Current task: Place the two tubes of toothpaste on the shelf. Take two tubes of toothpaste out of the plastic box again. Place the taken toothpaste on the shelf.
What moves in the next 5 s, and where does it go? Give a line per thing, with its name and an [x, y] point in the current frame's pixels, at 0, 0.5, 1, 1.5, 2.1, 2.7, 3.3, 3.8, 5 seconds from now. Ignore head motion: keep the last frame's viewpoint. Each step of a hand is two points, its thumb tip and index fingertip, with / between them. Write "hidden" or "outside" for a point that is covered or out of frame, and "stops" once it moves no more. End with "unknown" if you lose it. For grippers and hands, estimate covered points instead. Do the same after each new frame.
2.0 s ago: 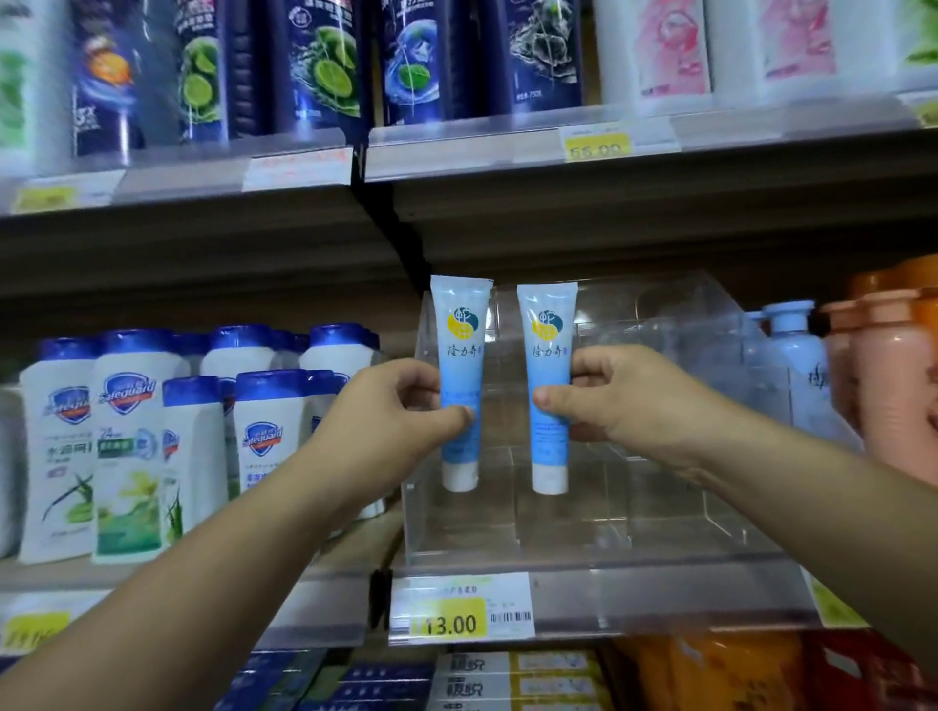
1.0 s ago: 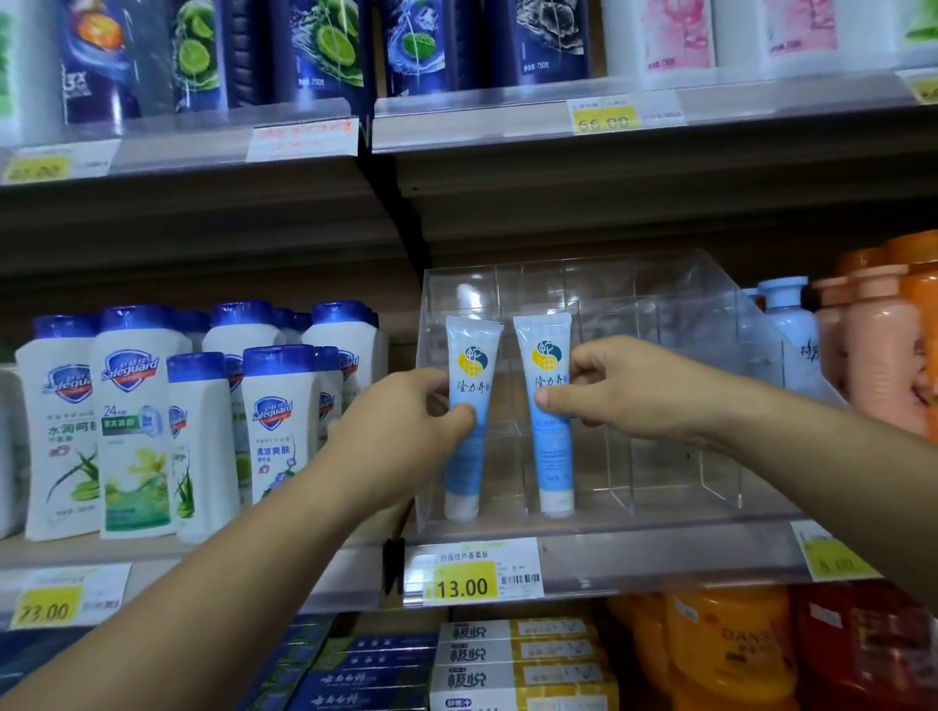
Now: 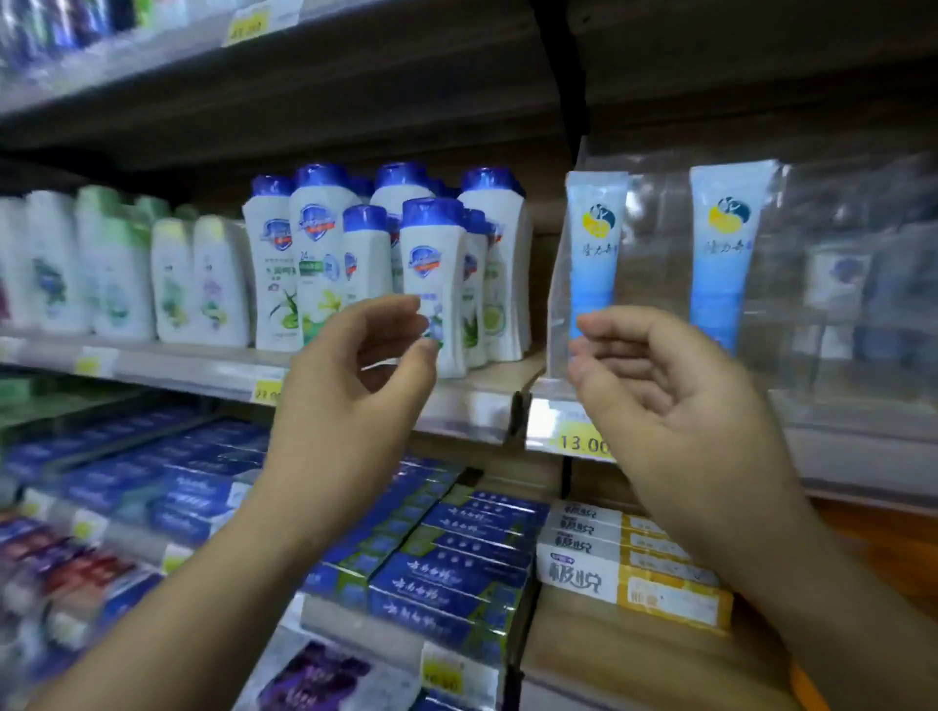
right hand: [569, 367]/[573, 332] outside outside outside outside outside outside outside outside

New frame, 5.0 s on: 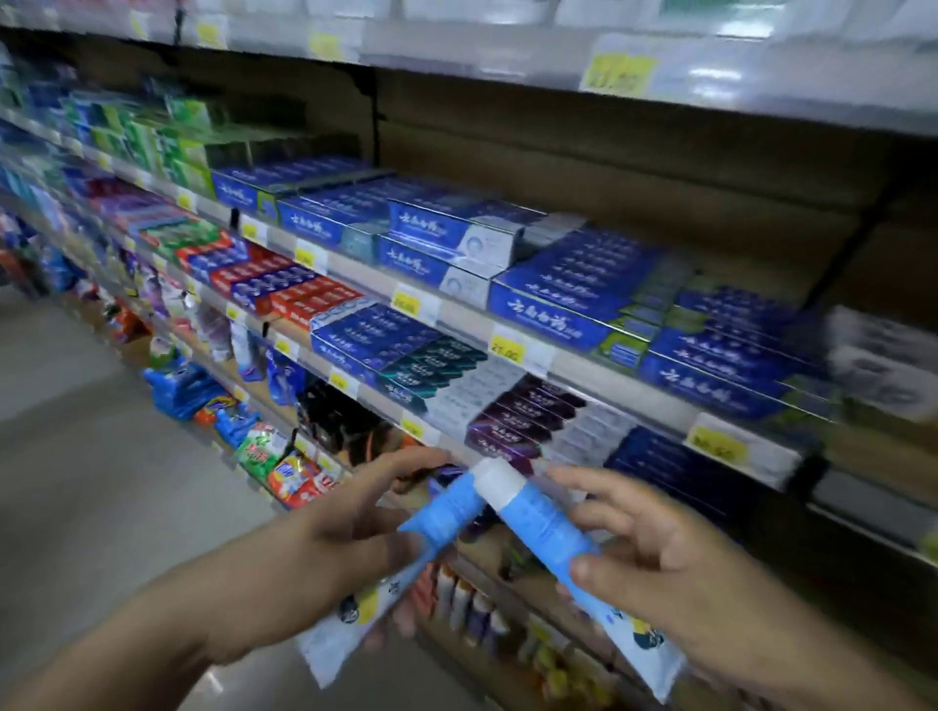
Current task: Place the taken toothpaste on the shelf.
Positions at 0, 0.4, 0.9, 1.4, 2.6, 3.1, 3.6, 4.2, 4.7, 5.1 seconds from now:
blue and white toothpaste tube: [399, 567] [664, 545] [928, 597] outside outside hidden hidden hidden hidden hidden
blue and white toothpaste tube: [576, 572] [842, 620] outside outside outside hidden hidden hidden hidden hidden
left hand: [420, 533]/[458, 464] [727, 535]/[771, 509] outside outside outside unknown
right hand: [559, 562]/[540, 478] [839, 631]/[817, 550] outside unknown

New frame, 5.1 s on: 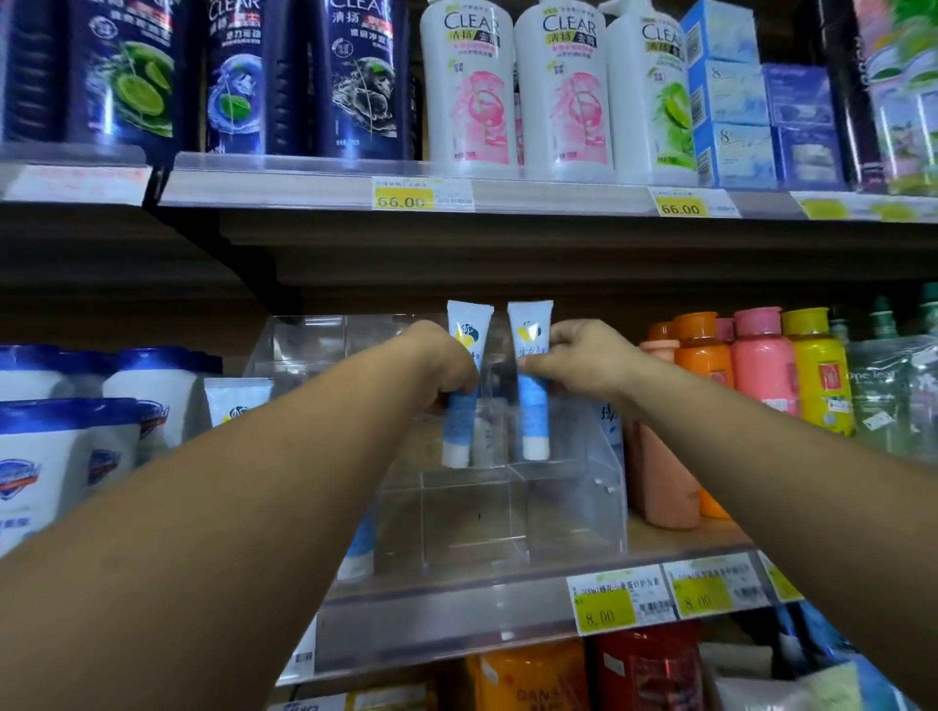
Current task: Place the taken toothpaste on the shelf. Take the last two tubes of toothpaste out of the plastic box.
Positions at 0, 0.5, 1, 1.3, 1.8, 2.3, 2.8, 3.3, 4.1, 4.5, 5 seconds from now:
blue and white toothpaste tube: [463, 384] [475, 395] [475, 396] [476, 398] hidden hidden hidden hidden hidden hidden hidden
blue and white toothpaste tube: [532, 381] [532, 396] [540, 397] [539, 408] hidden hidden hidden hidden hidden hidden hidden
left hand: [471, 390]/[459, 381] [477, 385]/[472, 387] [493, 378]/[472, 375] [474, 335]/[457, 348] unknown
right hand: [516, 364]/[522, 357] [520, 359]/[525, 368] [530, 357]/[536, 361] [545, 332]/[559, 318] outside unknown

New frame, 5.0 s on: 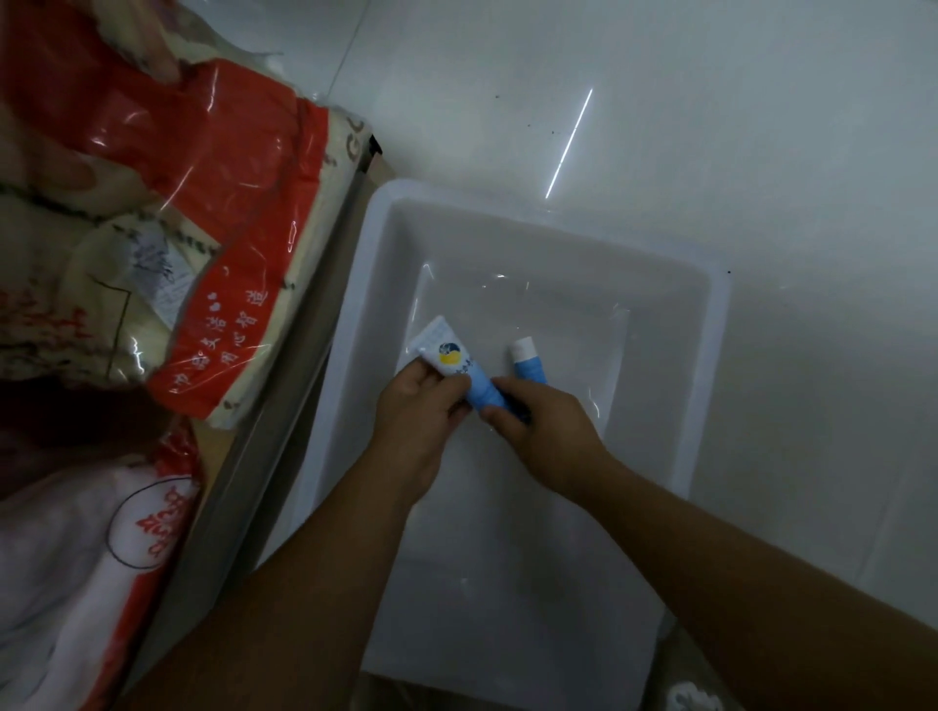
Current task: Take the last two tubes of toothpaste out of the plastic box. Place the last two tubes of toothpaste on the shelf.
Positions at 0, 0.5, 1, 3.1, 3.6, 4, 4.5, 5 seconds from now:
blue and white toothpaste tube: [465, 374] [485, 382] [452, 389] hidden hidden hidden hidden hidden
left hand: [465, 383]/[459, 353] [487, 398]/[475, 368] [449, 414]/[446, 415] unknown
right hand: [484, 408]/[485, 383] [509, 397]/[501, 368] [549, 373]/[562, 343] unknown

